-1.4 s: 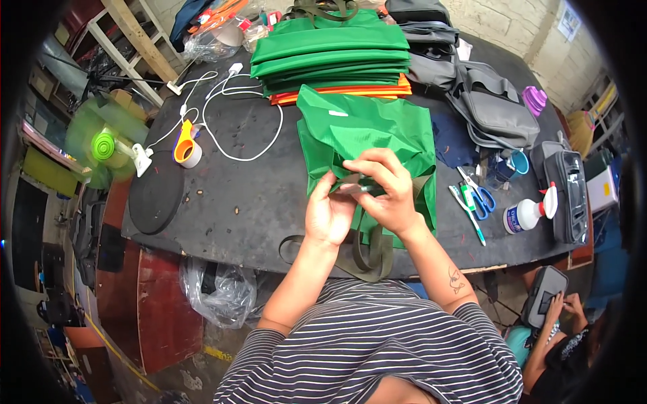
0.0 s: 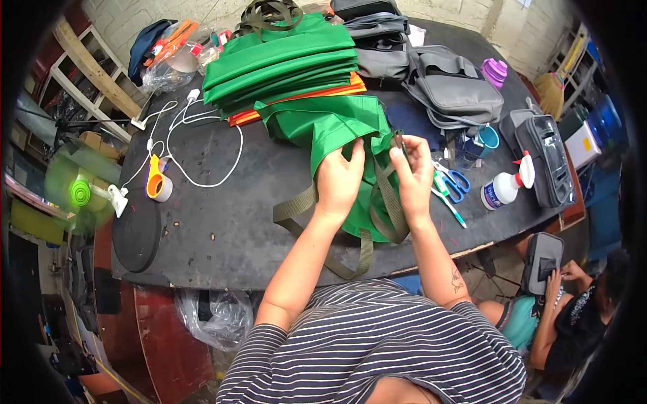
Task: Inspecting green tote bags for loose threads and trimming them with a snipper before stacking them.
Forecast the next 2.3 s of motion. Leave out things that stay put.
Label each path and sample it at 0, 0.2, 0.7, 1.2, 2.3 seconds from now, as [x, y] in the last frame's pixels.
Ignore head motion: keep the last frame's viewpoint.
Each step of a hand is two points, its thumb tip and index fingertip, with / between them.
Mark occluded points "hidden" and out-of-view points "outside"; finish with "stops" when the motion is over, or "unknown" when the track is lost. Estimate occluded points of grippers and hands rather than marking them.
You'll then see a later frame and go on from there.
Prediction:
green tote bag with olive straps: [339, 151] [338, 150] [332, 152] [329, 154] [324, 170]
small dark thread snipper: [399, 142] [385, 149] [374, 140] [368, 135] [348, 148]
left hand: [363, 140]/[359, 132] [363, 140]/[357, 134] [364, 146]/[354, 149] [360, 134]/[358, 130] [308, 161]/[314, 151]
right hand: [391, 152]/[396, 141] [385, 159]/[395, 146] [382, 147]/[384, 136] [378, 140]/[379, 131] [341, 160]/[344, 140]

